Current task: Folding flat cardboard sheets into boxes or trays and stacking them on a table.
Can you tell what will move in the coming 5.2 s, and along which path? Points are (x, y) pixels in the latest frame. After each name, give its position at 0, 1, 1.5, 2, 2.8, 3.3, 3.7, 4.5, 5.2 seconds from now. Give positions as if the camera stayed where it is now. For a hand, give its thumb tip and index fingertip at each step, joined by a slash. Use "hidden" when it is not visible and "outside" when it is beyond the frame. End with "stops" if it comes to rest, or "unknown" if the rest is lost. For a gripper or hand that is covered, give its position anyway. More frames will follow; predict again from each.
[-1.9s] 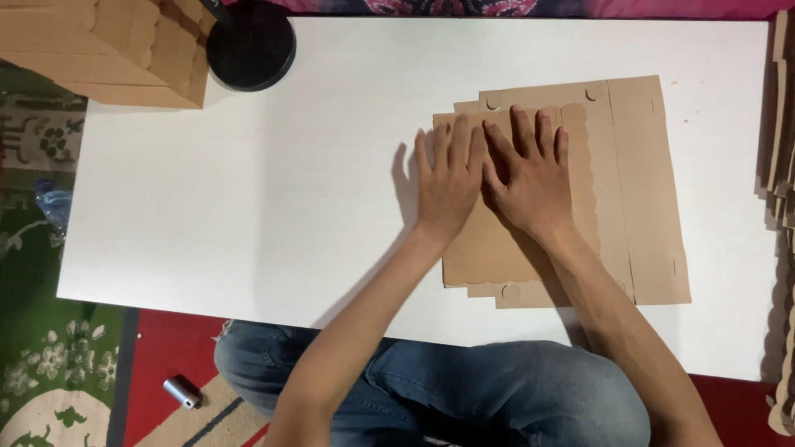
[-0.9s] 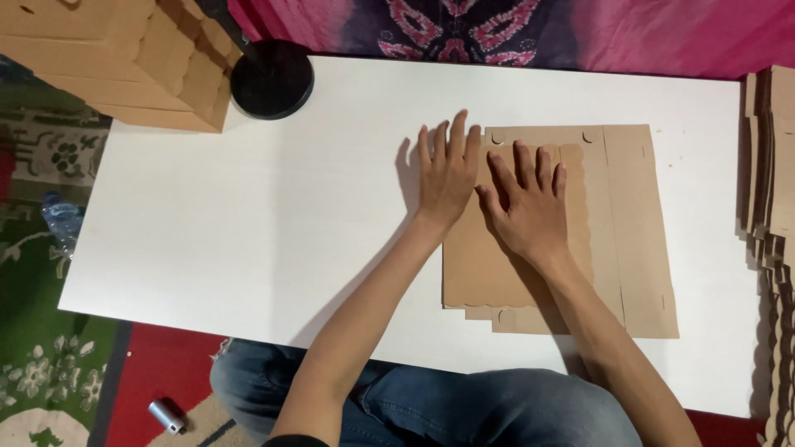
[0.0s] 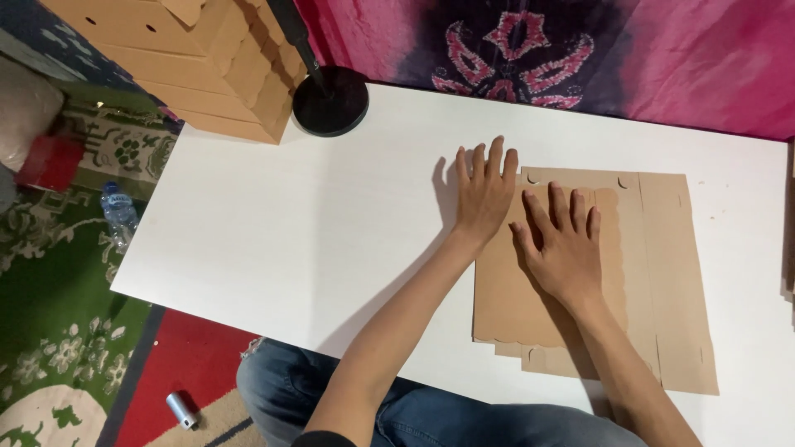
left hand: (500, 164)/(511, 154) (500, 164)/(507, 153) (505, 218)/(517, 204) (496, 212)/(508, 194) (507, 266)/(520, 250) (493, 179)/(511, 164) (495, 189)/(510, 171) (488, 161)/(506, 144) (512, 269)/(522, 252)

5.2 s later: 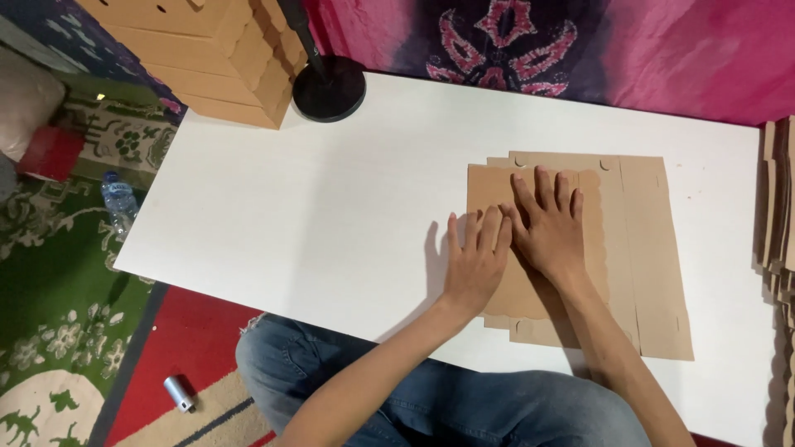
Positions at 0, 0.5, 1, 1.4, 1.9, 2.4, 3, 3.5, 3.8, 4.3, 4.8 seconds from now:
folded brown cardboard box blank: (575, 251) (570, 245) (570, 248) (570, 250) (571, 249) (567, 253) (559, 254) (564, 245) stops
left hand: (498, 235)/(507, 219) (479, 135)/(491, 118) (493, 237)/(502, 220) (485, 140)/(493, 125) (496, 212)/(503, 203) (483, 179)/(490, 165) (480, 222)/(490, 207) (472, 154)/(483, 133) (491, 169)/(499, 152) (491, 200)/(504, 183) (476, 166)/(491, 134)

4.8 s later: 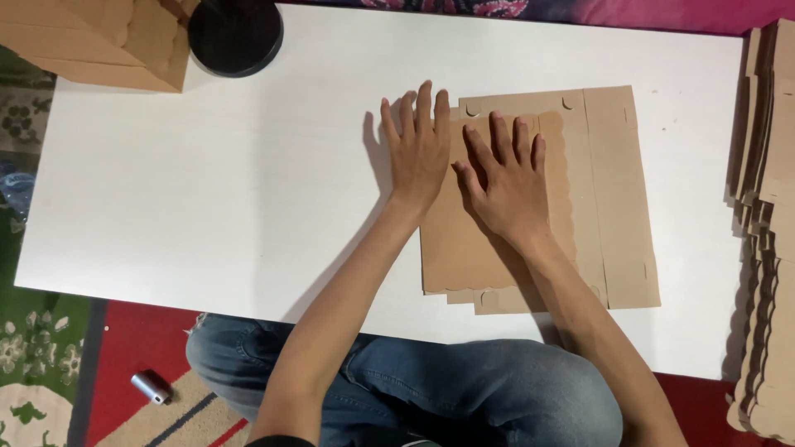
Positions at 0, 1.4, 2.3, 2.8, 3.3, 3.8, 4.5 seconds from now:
left hand: (431, 130)/(439, 92) (456, 208)/(462, 197) (433, 136)/(441, 126) (448, 163)/(448, 153) (434, 106)/(442, 94) (451, 154)/(455, 138) (468, 197)/(472, 179)

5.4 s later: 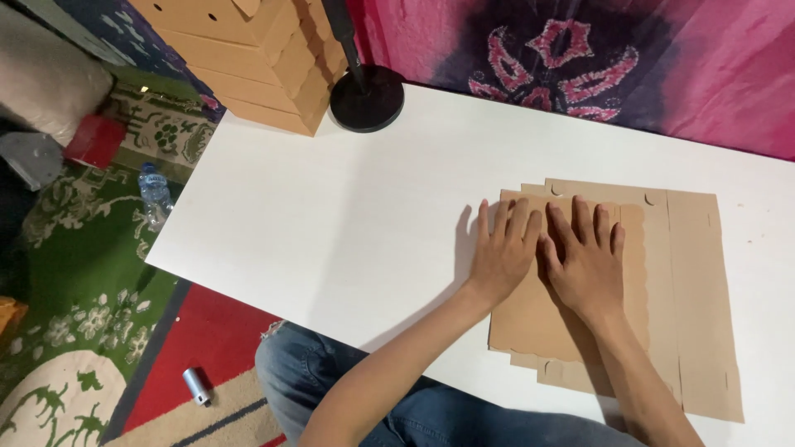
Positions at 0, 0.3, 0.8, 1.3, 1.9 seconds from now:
left hand: (538, 228)/(536, 214) (528, 267)/(535, 255) (524, 156)/(536, 140) (538, 286)/(547, 277) (507, 160)/(524, 150)

